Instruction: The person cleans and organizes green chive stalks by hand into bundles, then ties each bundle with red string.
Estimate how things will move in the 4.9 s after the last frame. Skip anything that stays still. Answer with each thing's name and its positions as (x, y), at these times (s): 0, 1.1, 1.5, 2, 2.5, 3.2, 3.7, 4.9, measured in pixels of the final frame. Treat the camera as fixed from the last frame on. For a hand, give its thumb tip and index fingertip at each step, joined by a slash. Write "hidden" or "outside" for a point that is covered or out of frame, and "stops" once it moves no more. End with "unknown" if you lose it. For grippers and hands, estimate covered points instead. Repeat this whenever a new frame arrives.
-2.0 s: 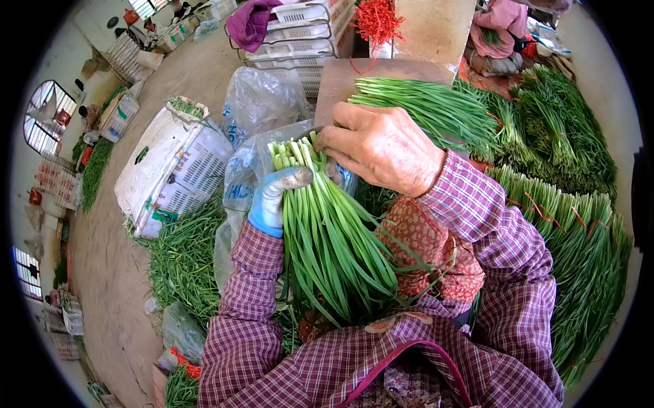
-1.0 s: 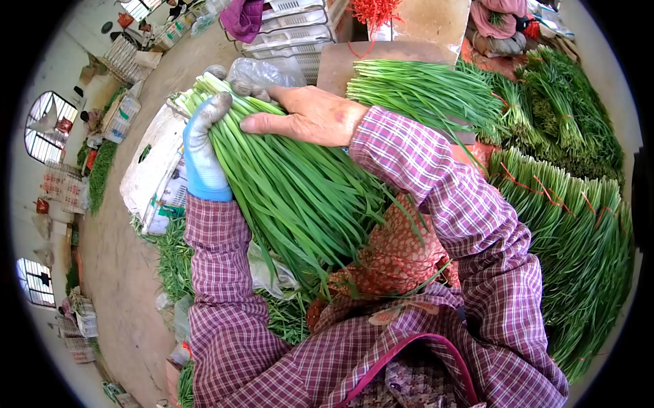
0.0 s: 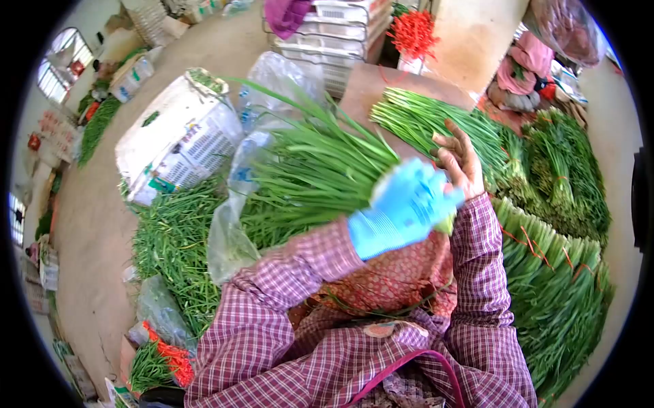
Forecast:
bunch of green chives: (332, 173) (387, 229) (374, 225) (383, 228) (383, 230) (388, 226) (384, 226) (362, 234)
small wooden-handled knife: hidden hidden hidden hidden hidden (442, 202) (456, 226) hidden
yellowed chive leaf: hidden hidden hidden hidden (392, 170) (446, 161) (443, 180) (320, 332)
left hand: (434, 206)/(447, 196) (447, 298)/(453, 291) (452, 295)/(453, 290) (449, 304)/(455, 297) (449, 301)/(452, 294) (450, 302)/(454, 297) (454, 301)/(459, 295) (446, 313)/(450, 307)
right hand: (440, 153)/(446, 123) (426, 207)/(429, 202) (407, 211)/(409, 204) (411, 145)/(420, 142) (408, 192)/(415, 187) (449, 196)/(449, 197) (460, 206)/(453, 211) (395, 210)/(392, 194)

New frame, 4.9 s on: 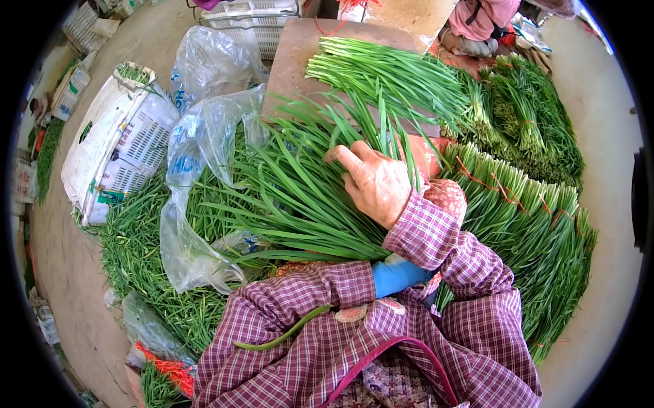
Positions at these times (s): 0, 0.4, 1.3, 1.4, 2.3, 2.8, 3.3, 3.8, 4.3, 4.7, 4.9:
bunch of green chives: (317, 204) (317, 204) (314, 206) (313, 205) (314, 201) (324, 202) (328, 199) (324, 201) (318, 203) (323, 216) (322, 213)
left hand: (424, 277)/(427, 269) (429, 276)/(431, 267) (437, 276)/(437, 267) (437, 276)/(437, 267) (434, 275)/(432, 264) (422, 276)/(421, 264) (413, 272)/(413, 265) (410, 266)/(417, 256) (420, 276)/(426, 269) (418, 268)/(420, 261) (419, 268)/(419, 262)
right hand: (345, 178)/(337, 160) (341, 178)/(341, 157) (330, 173)/(329, 149) (328, 171)/(326, 149) (331, 147)/(335, 137) (335, 110)/(345, 106) (314, 130)/(313, 124) (313, 153)/(315, 145) (312, 107)/(323, 104) (280, 180)/(265, 180) (279, 180)/(274, 179)

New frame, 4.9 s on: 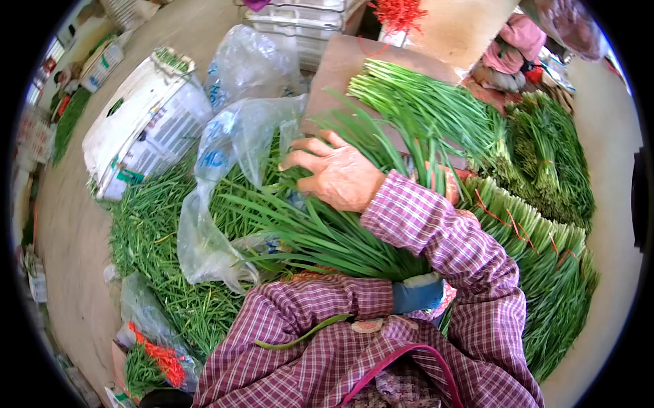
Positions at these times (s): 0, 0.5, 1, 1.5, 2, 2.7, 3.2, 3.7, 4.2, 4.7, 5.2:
bunch of green chives: (342, 230) (357, 217) (380, 130) (519, 68) (418, 95) (421, 101) (427, 98) (432, 102) (440, 98) (431, 94) (441, 99)
red tying string: hidden hidden (422, 147) (422, 147) (422, 147) (422, 147) (422, 147) (412, 115) (400, 86) (403, 87) (406, 89)
left hand: (428, 294)/(429, 288) (429, 302)/(440, 297) (433, 67)/outside (488, 26)/(485, 10) (355, 45)/(365, 41) (387, 115)/(410, 65) (387, 105)/(402, 68) (387, 105)/(401, 66) (398, 112)/(397, 68) (409, 111)/(399, 69) (402, 107)/(398, 74)
right hand: (317, 191)/(312, 189) (336, 123)/(342, 98) (316, 227)/(375, 56) (512, 90)/(529, 40) (415, 103)/(418, 67) (403, 109)/(416, 72) (442, 105)/(443, 101) (403, 161)/(400, 152) (406, 61)/(408, 60) (436, 68)/(432, 63) (406, 80)/(410, 75)

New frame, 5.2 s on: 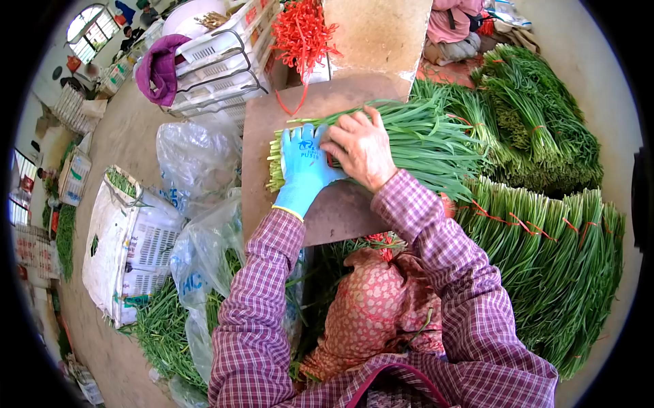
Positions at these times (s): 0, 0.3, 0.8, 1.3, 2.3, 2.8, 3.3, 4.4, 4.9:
bunch of green chives: (383, 143) (379, 140) (385, 149) (385, 162) (390, 162) (410, 194) (422, 215) stops
red tying string: (330, 160) (333, 154) (332, 164) (336, 191) (331, 190) (368, 224) (376, 239) (372, 234) (376, 239)
left hand: (343, 168)/(323, 128) (336, 162)/(314, 124) (329, 118)/(318, 123) (326, 158)/(323, 155) (322, 127)/(315, 127) (343, 179)/(333, 176) (360, 211)/(353, 205) (370, 245)/(361, 224) (377, 250)/(363, 225)
right hand: (325, 148)/(329, 138) (328, 136)/(331, 129) (329, 148)/(333, 141) (336, 186)/(335, 174) (332, 188)/(330, 175) (358, 220)/(363, 211) (370, 235)/(379, 228) (367, 230)/(376, 223) (368, 237)/(376, 222)

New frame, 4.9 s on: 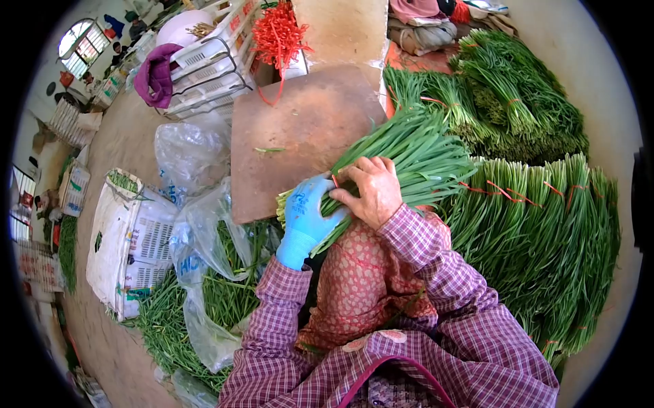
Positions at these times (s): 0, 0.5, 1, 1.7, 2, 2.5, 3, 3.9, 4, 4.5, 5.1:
bunch of green chives: (383, 168) (358, 169) (359, 145) (283, 200) (266, 234) (277, 81) (304, 75) (359, 125) (356, 125) (364, 139) (365, 140)
red tying string: (335, 184) hidden hidden (280, 196) (202, 345) (284, 158) (296, 149) (313, 137) (308, 139) (328, 149) (324, 158)
small wooden-handled knife: hidden hidden hidden (332, 154) (313, 252) (344, 108) (345, 126) (325, 155) (327, 144) (328, 117) (317, 124)
left hand: (347, 207)/(333, 184) (347, 215)/(306, 159) (325, 184)/(306, 155) (266, 247)/(321, 235) (200, 243)/(247, 191) (272, 122)/(238, 87) (324, 134)/(303, 110) (332, 190)/(300, 125) (327, 190)/(301, 130) (323, 190)/(309, 124) (329, 185)/(311, 146)
right hand: (336, 192)/(343, 180) (325, 167)/(329, 166) (307, 142)/(311, 143) (331, 122)/(321, 113) (279, 220)/(281, 217) (333, 80)/(323, 76) (340, 101)/(333, 95) (329, 139)/(329, 142) (323, 126)/(326, 129) (323, 102)/(322, 108) (308, 109)/(310, 113)

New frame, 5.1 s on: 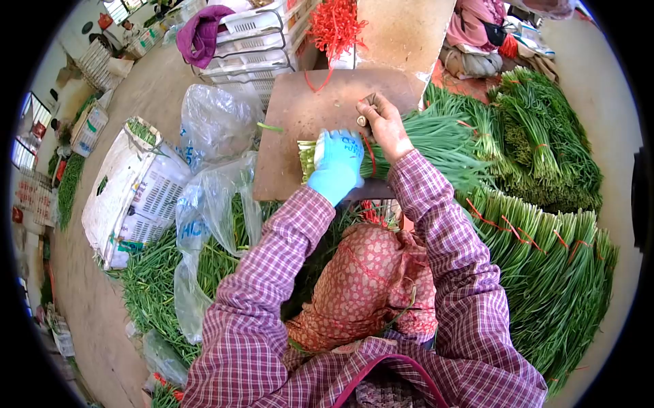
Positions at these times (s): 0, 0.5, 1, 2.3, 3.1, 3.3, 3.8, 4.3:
bunch of green chives: (404, 148) (410, 150) (422, 152) (549, 331) (463, 337) (471, 326) hidden hidden
red tying string: (371, 155) (371, 165) (395, 175) (527, 380) (501, 369) (507, 364) hidden hidden
small wooden-handled knife: (363, 120) (380, 148) hidden hidden hidden hidden hidden hidden
left hand: (358, 183)/(348, 140) (365, 176)/(353, 141) (374, 173)/(372, 139) (551, 282)/(548, 280) (409, 191)/(404, 165) (368, 221)/(365, 188) (363, 244)/(362, 220) (358, 256)/(355, 234)
right hand: (358, 104)/(359, 107) (372, 134)/(372, 134) (375, 202)/(376, 198) (519, 366)/(556, 353) (450, 363)/(477, 352) (476, 331)/(489, 323) (392, 195)/(396, 193) (391, 202)/(396, 200)

